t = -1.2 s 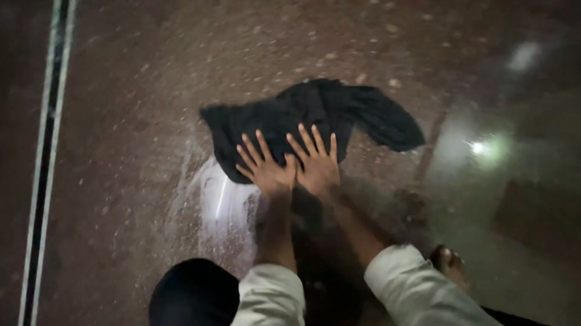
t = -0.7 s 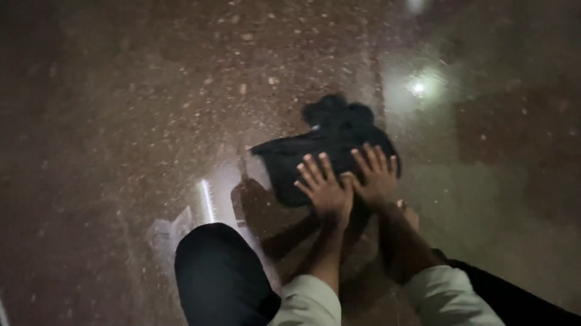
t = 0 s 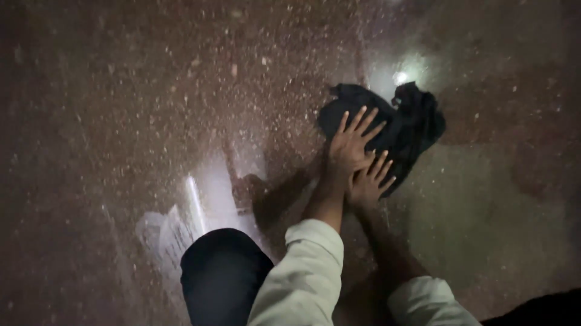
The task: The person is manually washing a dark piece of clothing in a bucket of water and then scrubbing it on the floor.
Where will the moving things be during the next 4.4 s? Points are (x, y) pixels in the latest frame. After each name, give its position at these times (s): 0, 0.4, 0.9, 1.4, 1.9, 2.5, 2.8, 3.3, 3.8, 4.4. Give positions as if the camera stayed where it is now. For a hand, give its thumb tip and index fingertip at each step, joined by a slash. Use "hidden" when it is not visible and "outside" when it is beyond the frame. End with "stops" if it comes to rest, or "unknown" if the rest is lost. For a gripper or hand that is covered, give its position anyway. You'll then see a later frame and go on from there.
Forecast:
dark cloth: (386, 131) (345, 136) (205, 195) (160, 228) (279, 209) (420, 167) (396, 169) (374, 184) (405, 170) (413, 167)
left hand: (373, 152)/(383, 122) (320, 160)/(322, 129) (160, 235)/(134, 215) (168, 262)/(124, 272) (311, 223)/(275, 208) (425, 200)/(428, 169) (388, 203)/(390, 174) (373, 209)/(351, 186) (409, 196)/(393, 172) (436, 186)/(417, 163)
right hand: (349, 173)/(373, 155) (311, 181)/(328, 158) (167, 252)/(164, 220) (179, 288)/(156, 270) (314, 242)/(308, 217) (416, 205)/(436, 188) (375, 213)/(400, 193) (374, 225)/(381, 197) (404, 211)/(422, 185) (419, 197)/(435, 176)

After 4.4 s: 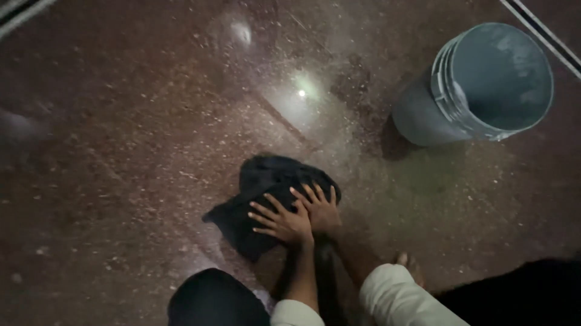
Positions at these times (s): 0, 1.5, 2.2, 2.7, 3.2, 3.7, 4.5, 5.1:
dark cloth: (270, 197) (355, 74) (319, 142) (310, 136) (292, 174) (221, 252) outside (190, 316)
left hand: (294, 200)/(263, 195) (366, 89)/(353, 75) (353, 169)/(334, 157) (330, 180)/(312, 169) (289, 222)/(273, 211) (216, 301)/(193, 294) outside (231, 313)/outside
right hand: (297, 214)/(293, 191) (361, 100)/(363, 74) (351, 170)/(341, 147) (330, 178)/(321, 159) (293, 221)/(283, 198) (219, 304)/(206, 278) outside (233, 317)/(208, 313)

